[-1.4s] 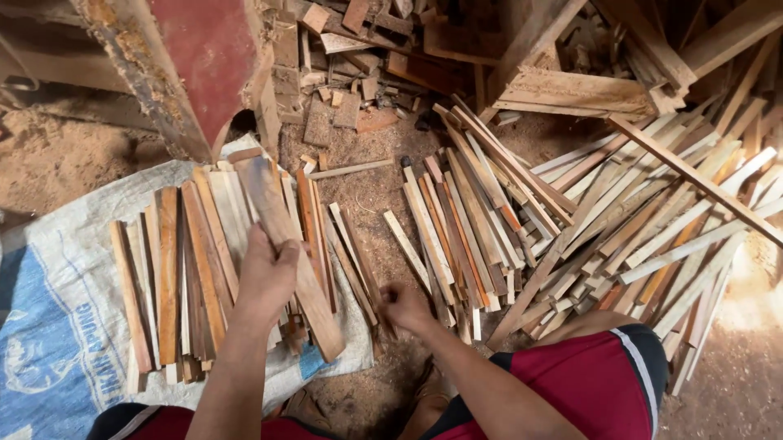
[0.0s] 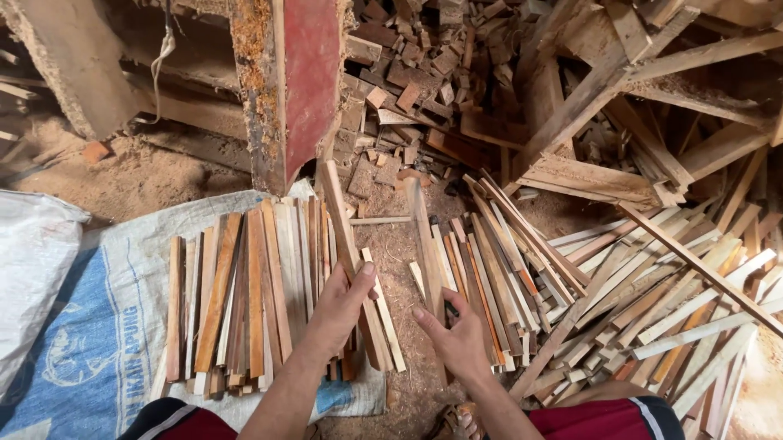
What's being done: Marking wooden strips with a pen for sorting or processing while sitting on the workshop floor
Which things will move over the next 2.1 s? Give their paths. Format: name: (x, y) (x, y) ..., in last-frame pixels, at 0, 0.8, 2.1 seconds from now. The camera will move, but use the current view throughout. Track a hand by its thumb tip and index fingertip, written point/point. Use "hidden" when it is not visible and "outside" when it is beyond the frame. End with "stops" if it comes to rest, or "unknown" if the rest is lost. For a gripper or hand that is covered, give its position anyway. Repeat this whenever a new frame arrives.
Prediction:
wide wooden strip with dark stained end: (355, 263) (346, 275) (344, 287)
brown wooden strip: (429, 271) hidden (349, 272)
dark pen: (449, 314) (422, 291) (439, 306)
left hand: (369, 272)/(364, 257) (403, 316)/(401, 290) (387, 311)/(385, 282)
right hand: (416, 316)/(444, 291) (395, 330)/(408, 292) (405, 342)/(425, 294)

